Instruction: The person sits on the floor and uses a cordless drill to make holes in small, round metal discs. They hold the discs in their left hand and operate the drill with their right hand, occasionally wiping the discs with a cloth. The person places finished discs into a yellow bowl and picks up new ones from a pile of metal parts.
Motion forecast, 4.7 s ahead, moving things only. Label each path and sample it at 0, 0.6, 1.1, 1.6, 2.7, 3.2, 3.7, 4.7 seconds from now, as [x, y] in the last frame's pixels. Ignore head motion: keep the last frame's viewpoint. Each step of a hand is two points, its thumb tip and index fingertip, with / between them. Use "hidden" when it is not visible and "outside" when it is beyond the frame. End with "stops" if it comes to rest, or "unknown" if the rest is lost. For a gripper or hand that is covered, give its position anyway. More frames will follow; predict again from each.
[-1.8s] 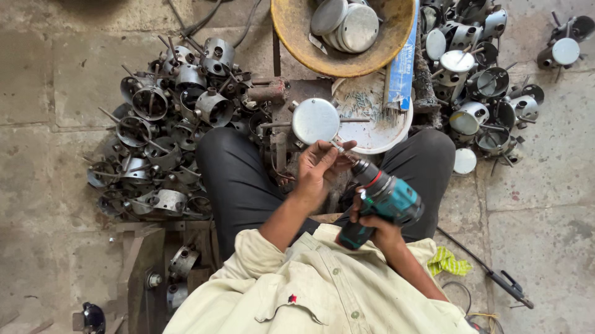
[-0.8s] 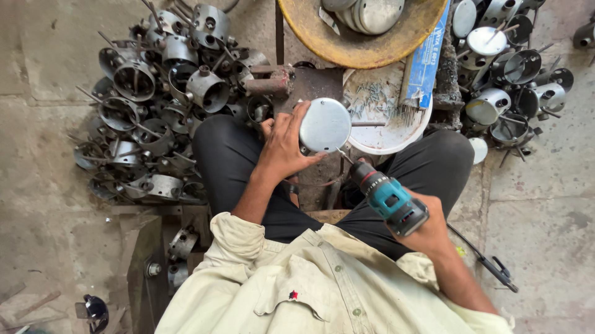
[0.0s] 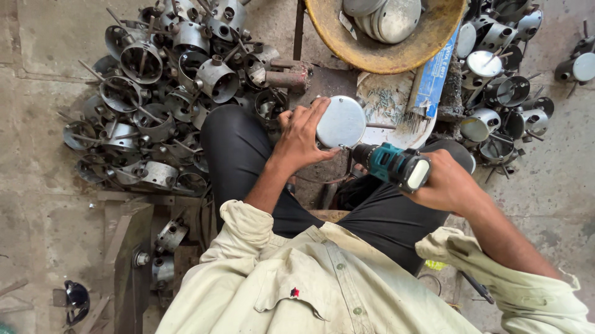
teal cordless drill: [392, 164] [375, 144] [373, 132] [371, 130] [371, 128] [372, 137] [374, 135] [374, 132]
metal cylinder with disc lid and cross rod: [340, 122] [340, 119] [340, 117] [338, 115] [338, 112] stops
left hand: [336, 156]/[326, 99] [334, 152]/[326, 96] [333, 149]/[327, 94] [334, 146]/[326, 90] [334, 145]/[326, 89] [331, 146]/[324, 87] stops
right hand: [404, 185]/[411, 176] [404, 163]/[415, 148] [407, 149]/[421, 136] [404, 142]/[414, 133] [405, 142]/[411, 134] [408, 144]/[405, 128] [404, 145]/[404, 131] [403, 148]/[403, 129]

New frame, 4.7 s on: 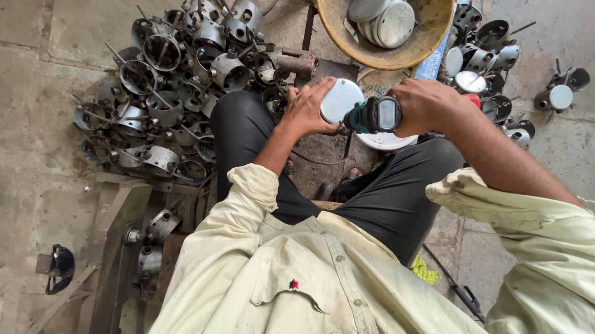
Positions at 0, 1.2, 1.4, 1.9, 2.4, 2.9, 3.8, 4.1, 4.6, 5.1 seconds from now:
teal cordless drill: [377, 115] [431, 60] [414, 89] [391, 101] [391, 105] [397, 110] [393, 129] [386, 129] [386, 133] [427, 154]
metal cylinder with disc lid and cross rod: [342, 102] [343, 101] [343, 102] [346, 102] [356, 103] [355, 98] [350, 104] [350, 99] [350, 94] [351, 91]
left hand: [334, 133]/[332, 79] [337, 133]/[331, 77] [344, 137]/[333, 69] [346, 133]/[333, 67] [361, 127]/[332, 77] [369, 121]/[341, 71] [359, 125]/[347, 76] [353, 121]/[355, 83] [346, 123]/[353, 69] [351, 118]/[327, 70]
right hand: [402, 128]/[402, 113] [425, 99]/[424, 68] [399, 117]/[405, 84] [370, 119]/[375, 104] [371, 120]/[381, 110] [378, 118]/[385, 115] [372, 136]/[379, 127] [368, 135]/[377, 131] [365, 144]/[369, 133] [403, 163]/[406, 148]

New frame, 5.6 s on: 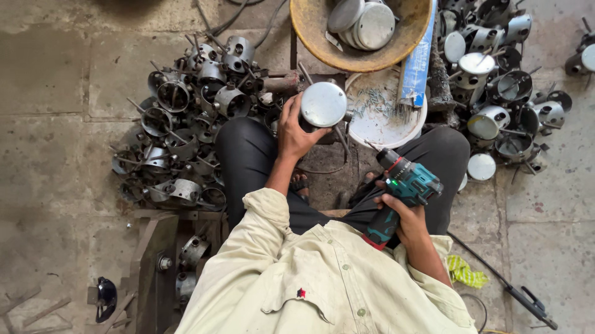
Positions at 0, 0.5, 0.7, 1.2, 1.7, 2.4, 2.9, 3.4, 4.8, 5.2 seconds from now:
teal cordless drill: [409, 183] [390, 160] [366, 126] [353, 113] [349, 102] [321, 91] [322, 85] [325, 84] [387, 247] [387, 247]
left hand: [328, 130]/[301, 93] [330, 122]/[290, 94] [330, 123]/[289, 93] [334, 125]/[293, 91] [336, 124]/[296, 92] [334, 121]/[295, 85] stops
right hand: [386, 196]/[389, 176] [361, 172]/[365, 157] [347, 148]/[358, 121] [338, 138]/[341, 126] [339, 132]/[344, 105] [339, 106]/[341, 91] [338, 104]/[337, 94] [339, 110]/[343, 92] [325, 130]/[321, 71] [324, 128]/[324, 74]

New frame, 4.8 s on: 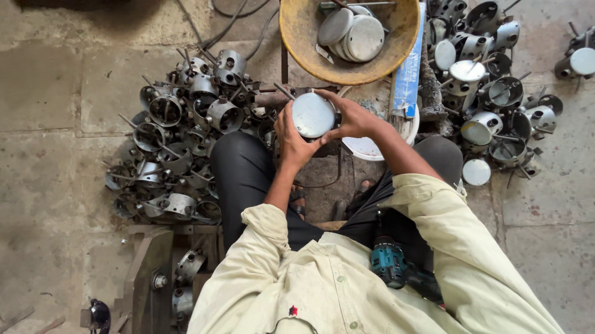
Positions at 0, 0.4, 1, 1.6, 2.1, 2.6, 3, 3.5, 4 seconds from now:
teal cordless drill: [389, 262] [389, 262] [389, 262] [389, 262] [389, 262] [389, 262] [389, 262] [397, 264] [482, 236]
metal cylinder with disc lid and cross rod: [313, 115] [313, 113] [314, 112] [314, 112] [312, 110] [312, 117] [323, 121] stops
left hand: [326, 137]/[289, 100] [323, 137]/[291, 98] [326, 137]/[292, 99] [326, 132]/[291, 97] [325, 133]/[286, 99] [319, 122]/[304, 85] [330, 131]/[331, 98] [336, 132]/[327, 102] [335, 128]/[324, 102]
right hand: [323, 145]/[317, 86] [322, 143]/[320, 89] [329, 122]/[322, 89] [325, 115]/[315, 90] [322, 119]/[321, 106] [325, 121]/[324, 108] [353, 118]/[350, 92] [418, 301]/[406, 239] [416, 248]/[413, 210]

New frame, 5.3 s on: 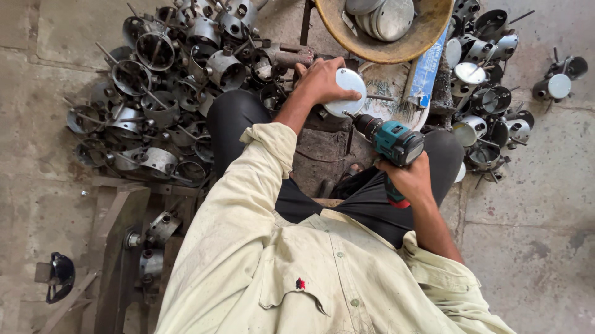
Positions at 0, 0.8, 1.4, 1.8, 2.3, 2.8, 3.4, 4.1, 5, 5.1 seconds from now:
teal cordless drill: [394, 141] [401, 88] [397, 78] [398, 57] [395, 69] [388, 67] [369, 48] [384, 53] [417, 129] [417, 127]
metal cylinder with disc lid and cross rod: [343, 93] [353, 90] [352, 92] [352, 93] [353, 93] [352, 94] [349, 95] [349, 100] [355, 91] [355, 93]
left hand: [358, 101]/[342, 66] [368, 94]/[333, 58] [368, 96]/[337, 67] [369, 99]/[339, 73] [369, 98]/[339, 71] [368, 96]/[337, 71] [365, 99]/[336, 74] [366, 100]/[334, 74] [350, 121]/[341, 65] [350, 121]/[341, 65]
right hand: [378, 165]/[379, 145] [391, 117]/[392, 99] [391, 108]/[391, 85] [395, 89]/[394, 69] [394, 97]/[395, 78] [399, 93]/[398, 74] [390, 76]/[398, 51] [405, 77]/[412, 55] [402, 152]/[410, 130] [400, 149]/[408, 129]

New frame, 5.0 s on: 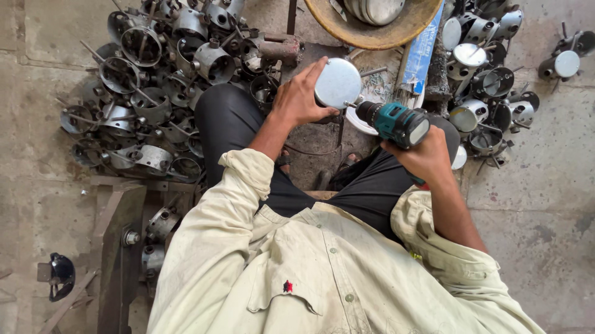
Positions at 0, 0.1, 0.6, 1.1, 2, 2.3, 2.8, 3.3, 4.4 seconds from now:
teal cordless drill: [398, 123] [398, 122] [398, 119] [385, 135] [402, 123] [398, 125] [387, 105] stops
right hand: [384, 146]/[392, 124] [382, 143]/[390, 123] [383, 142]/[391, 118] [392, 155]/[406, 135] [386, 148]/[389, 128] [389, 146]/[397, 124] [398, 129]/[412, 112] [399, 125]/[410, 108] [399, 115]/[402, 96]

